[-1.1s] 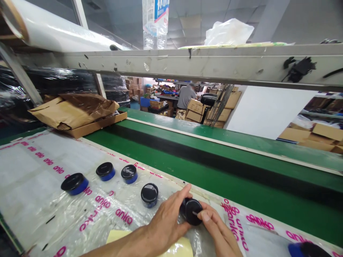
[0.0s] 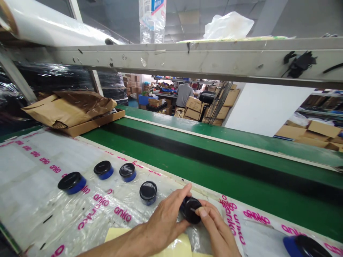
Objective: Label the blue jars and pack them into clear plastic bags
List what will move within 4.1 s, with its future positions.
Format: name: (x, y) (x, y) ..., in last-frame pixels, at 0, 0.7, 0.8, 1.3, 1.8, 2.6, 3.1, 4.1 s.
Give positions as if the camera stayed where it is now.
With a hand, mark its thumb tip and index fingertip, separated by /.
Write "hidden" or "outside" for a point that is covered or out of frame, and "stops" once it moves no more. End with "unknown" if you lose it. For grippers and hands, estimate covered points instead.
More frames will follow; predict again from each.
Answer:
left hand: (190, 220)/(191, 185) (190, 221)/(191, 186) (190, 221)/(191, 186) (189, 221)/(191, 186) (187, 225)/(193, 187) (187, 208)/(188, 185) (188, 215)/(188, 186) (190, 225)/(191, 185)
right hand: (201, 207)/(194, 205) (200, 208)/(195, 209) (201, 208)/(194, 209) (201, 212)/(196, 217) (202, 213)/(196, 215) (204, 211)/(197, 213) (201, 205)/(200, 204) (199, 206)/(196, 203)

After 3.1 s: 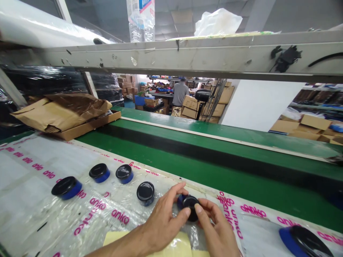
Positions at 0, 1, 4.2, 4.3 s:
blue jar with black lid: (189, 208) (189, 207) (99, 194) (99, 194)
left hand: (186, 214)/(185, 184) (188, 223)/(188, 184) (167, 238)/(170, 211) (154, 228)/(161, 201)

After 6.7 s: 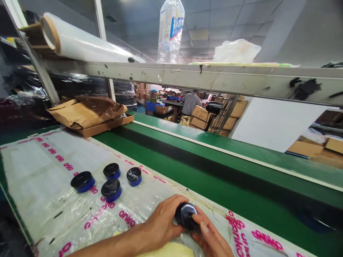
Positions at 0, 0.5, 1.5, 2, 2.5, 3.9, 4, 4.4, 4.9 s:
left hand: (184, 228)/(189, 203) (186, 232)/(190, 209) (188, 232)/(190, 211) (188, 233)/(190, 210) (186, 233)/(190, 210) (182, 223)/(190, 203) (181, 224)/(191, 203) (176, 224)/(186, 191) (178, 223)/(186, 191)

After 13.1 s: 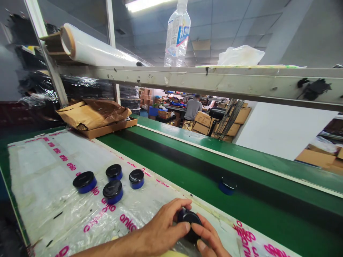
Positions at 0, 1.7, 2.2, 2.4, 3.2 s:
left hand: (187, 229)/(192, 204) (190, 242)/(194, 211) (191, 242)/(197, 212) (192, 248)/(196, 212) (199, 247)/(198, 207)

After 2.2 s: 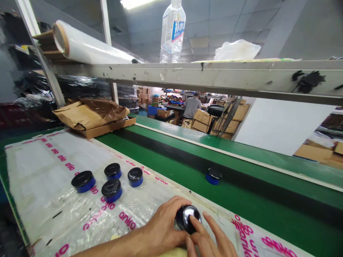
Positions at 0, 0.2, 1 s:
left hand: (189, 236)/(194, 207) (190, 242)/(193, 208) (196, 241)/(195, 203)

